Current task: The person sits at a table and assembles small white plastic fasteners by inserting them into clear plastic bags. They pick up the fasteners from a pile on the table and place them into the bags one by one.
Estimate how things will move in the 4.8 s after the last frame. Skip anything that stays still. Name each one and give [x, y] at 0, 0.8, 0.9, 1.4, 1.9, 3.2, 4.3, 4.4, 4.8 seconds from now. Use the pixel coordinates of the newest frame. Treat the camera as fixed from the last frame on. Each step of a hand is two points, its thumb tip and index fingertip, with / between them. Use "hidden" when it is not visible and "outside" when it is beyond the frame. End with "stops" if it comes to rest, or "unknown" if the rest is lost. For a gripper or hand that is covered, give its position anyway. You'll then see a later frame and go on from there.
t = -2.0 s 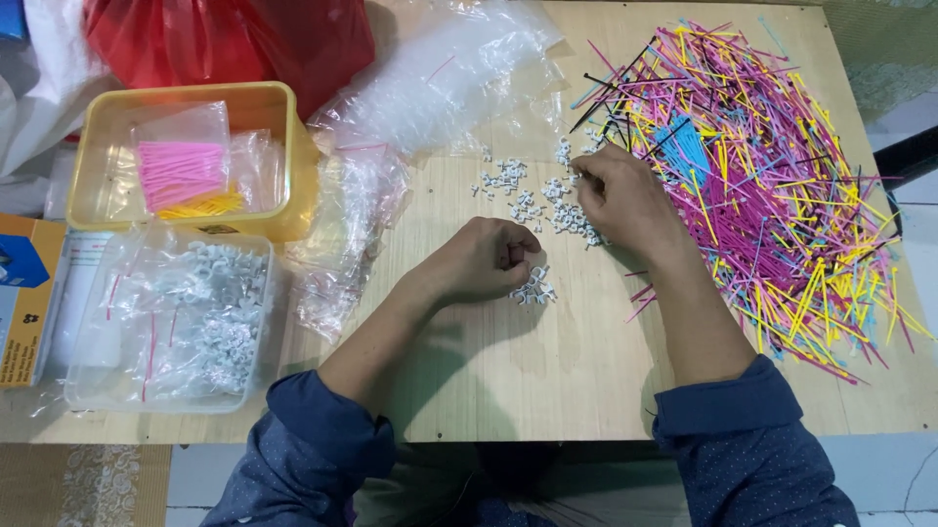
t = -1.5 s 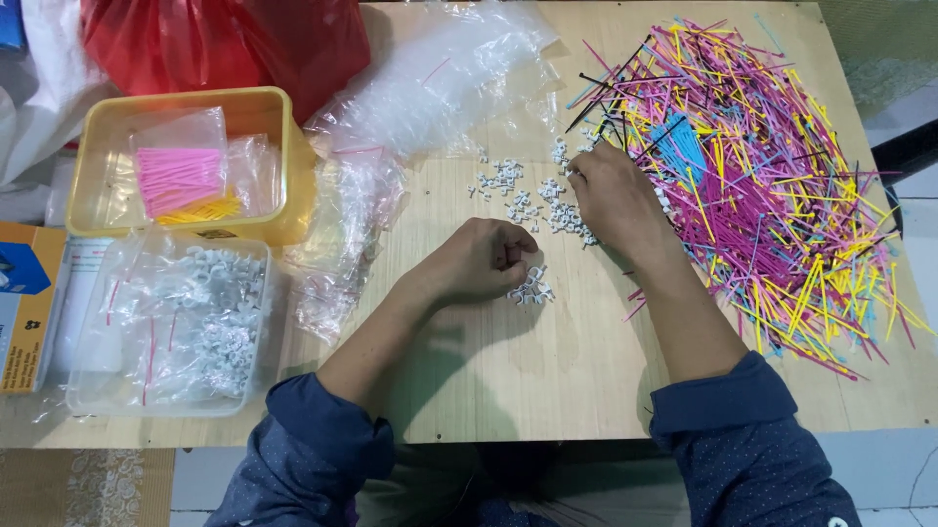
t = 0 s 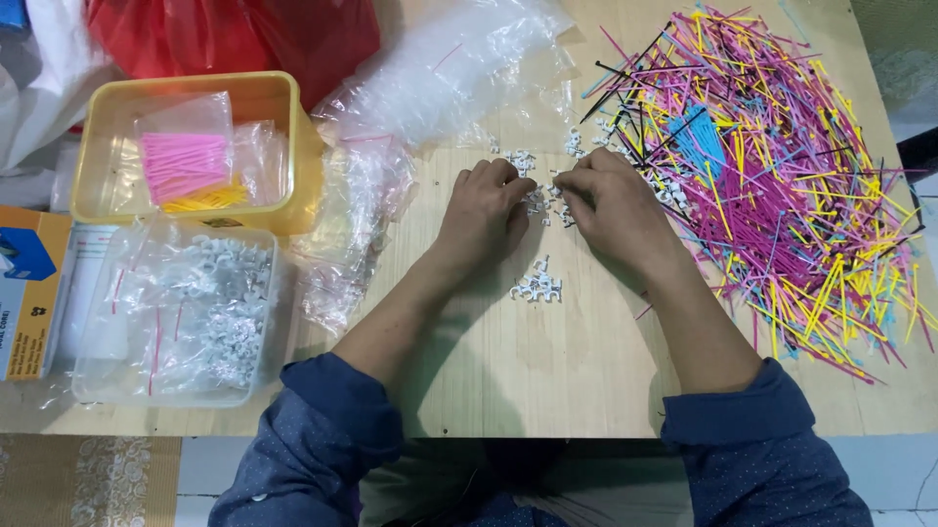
left hand: [515, 205]/[528, 187] [509, 202]/[522, 189] [507, 201]/[518, 188] [506, 202]/[518, 187] [519, 207]/[532, 192] [595, 179]/[603, 169] [597, 177]/[603, 169] [591, 171]/[597, 166] [579, 143]/[581, 146]
right hand: [566, 198]/[556, 185] [569, 182]/[568, 172] [571, 178]/[567, 171] [548, 239]/[544, 242] [612, 177]/[599, 163] [641, 210]/[637, 194] [631, 181]/[633, 175] [631, 181]/[633, 171] [622, 184]/[612, 176]

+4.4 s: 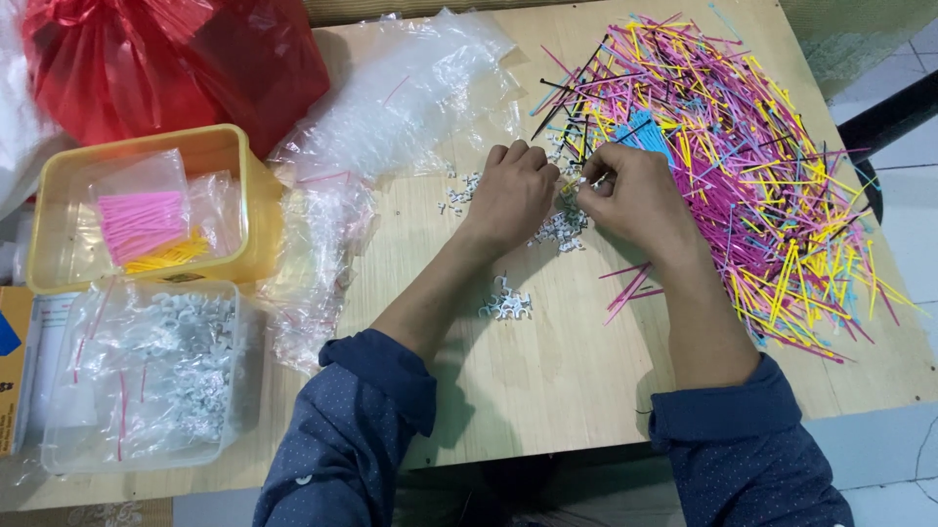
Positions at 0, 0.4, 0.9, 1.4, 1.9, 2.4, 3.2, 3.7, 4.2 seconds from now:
left hand: [548, 184]/[553, 178] [530, 159]/[534, 161] [515, 168]/[520, 164] [506, 185]/[511, 181] [493, 290]/[500, 278] [496, 316]/[496, 280] [476, 251]/[489, 233] stops
right hand: [585, 191]/[586, 180] [577, 194]/[567, 187] [565, 206]/[557, 195] [563, 178]/[561, 178] [518, 269]/[513, 276] [534, 249]/[520, 239] [549, 186]/[538, 178] [543, 195]/[535, 189] [539, 197]/[528, 184]

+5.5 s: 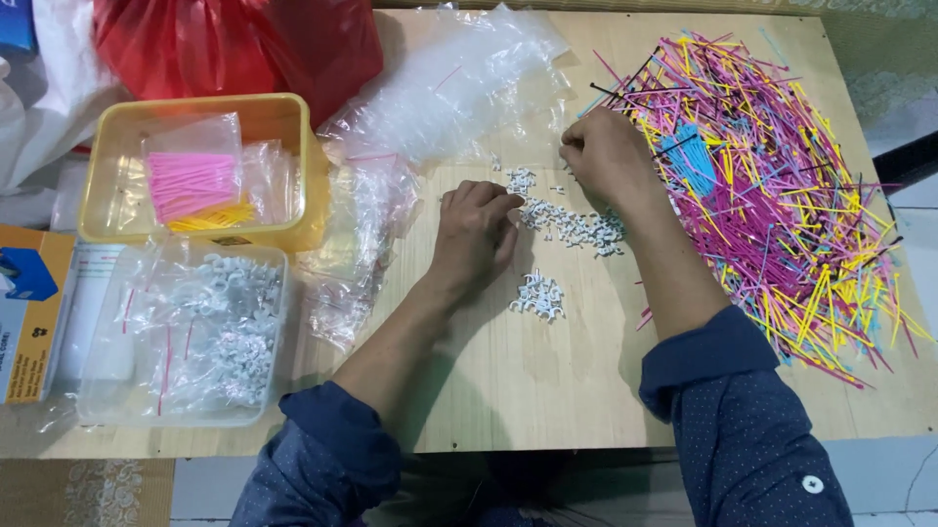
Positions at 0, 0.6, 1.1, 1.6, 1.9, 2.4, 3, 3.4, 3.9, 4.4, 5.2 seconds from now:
small clear zip bag: hidden hidden hidden hidden hidden hidden hidden [382, 185] [489, 220] [532, 232] [538, 254]
left hand: [505, 217]/[519, 202] [507, 227]/[520, 212] [516, 313]/[524, 273] [523, 313]/[530, 279] [522, 287]/[523, 256] [373, 220]/[356, 213] [356, 226]/[361, 225] [381, 198]/[374, 198] [476, 196]/[474, 194] [515, 234]/[500, 225] [557, 279]/[550, 221]
right hand: [569, 151]/[564, 146] [549, 247]/[540, 235] [561, 325]/[553, 277] [550, 318]/[545, 277] [562, 318]/[554, 277] [514, 276]/[510, 263] [530, 274]/[525, 265] [532, 272]/[525, 262] [534, 263]/[535, 236] [562, 234]/[561, 229] [558, 235]/[549, 240]

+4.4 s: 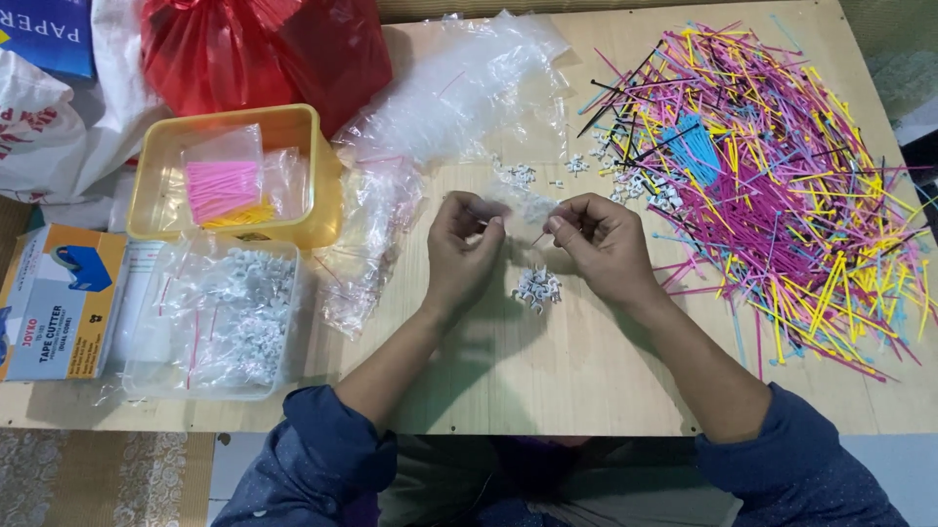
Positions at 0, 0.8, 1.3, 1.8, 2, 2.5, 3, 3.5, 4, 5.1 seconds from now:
small clear zip bag: [520, 220] [528, 241] [505, 231] [502, 241] [500, 249] [494, 257] [505, 265] [503, 264] [497, 254] [495, 255]
bunch of white plastic fasteners: [538, 287] [538, 287] [538, 287] [535, 295] [528, 301] [527, 303] [529, 308] [529, 308] [528, 299] [526, 311]
left hand: [504, 222]/[489, 213] [548, 266]/[538, 209] [526, 243]/[508, 205] [523, 249]/[513, 205] [522, 263]/[516, 215] [520, 270]/[516, 225] [534, 281]/[530, 235] [536, 284]/[528, 236] [525, 265]/[513, 222] [530, 270]/[518, 226]
right hand: [550, 221]/[550, 216] [546, 222]/[539, 227] [550, 235]/[541, 224] [550, 308]/[521, 296] [540, 305]/[523, 300] [538, 293]/[519, 276] [538, 257]/[521, 239] [526, 252]/[513, 231] [536, 333]/[501, 303] [543, 303]/[534, 298]

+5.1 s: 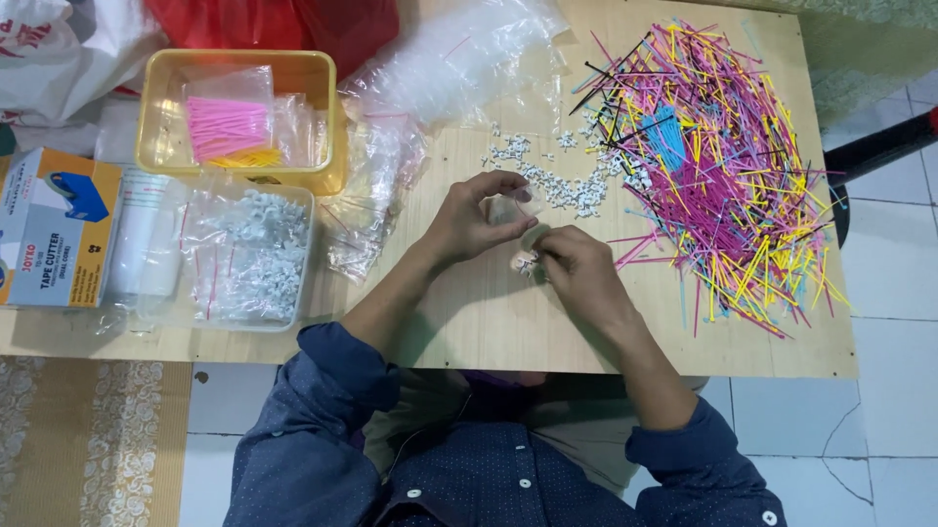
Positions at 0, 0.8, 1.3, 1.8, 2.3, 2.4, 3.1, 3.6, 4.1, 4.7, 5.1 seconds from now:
bunch of white plastic fasteners: [526, 262] [528, 261] [530, 256] [530, 258] [531, 260] [534, 258] [534, 258] [520, 235] [506, 212] stops
right hand: [540, 256]/[532, 251] [561, 210]/[550, 196] [514, 251]/[527, 246] [539, 272]/[523, 254] [545, 247]/[536, 238] [556, 237]/[548, 224] [562, 225]/[552, 200] [541, 275]/[528, 259] [542, 257]/[533, 251] [537, 209]/[540, 195] [571, 193]/[573, 181]

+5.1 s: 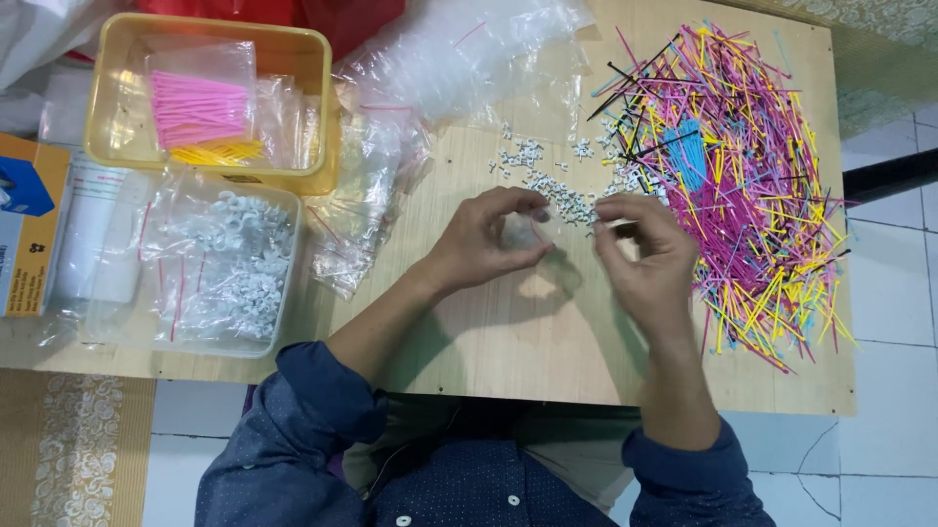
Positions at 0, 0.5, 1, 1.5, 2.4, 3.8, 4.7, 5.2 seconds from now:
small clear zip bag: [525, 231] [522, 225] [522, 228] [524, 230] [496, 195] [485, 189] [473, 166] [474, 182]
bunch of white plastic fasteners: [520, 233] [516, 228] [516, 230] [518, 233] [491, 198] [482, 193] [476, 180] [477, 191]
left hand: [552, 252]/[551, 205] [548, 238]/[544, 195] [548, 241]/[546, 198] [552, 245]/[552, 204] [529, 204]/[519, 159] [518, 198]/[503, 156] [445, 132]/[477, 117] [461, 151]/[468, 146]
right hand: [593, 223]/[598, 212] [601, 231]/[609, 212] [590, 206]/[592, 196] [588, 215]/[585, 207] [576, 179]/[576, 169] [532, 165]/[530, 150] [491, 198]/[487, 161] [488, 204]/[487, 190]

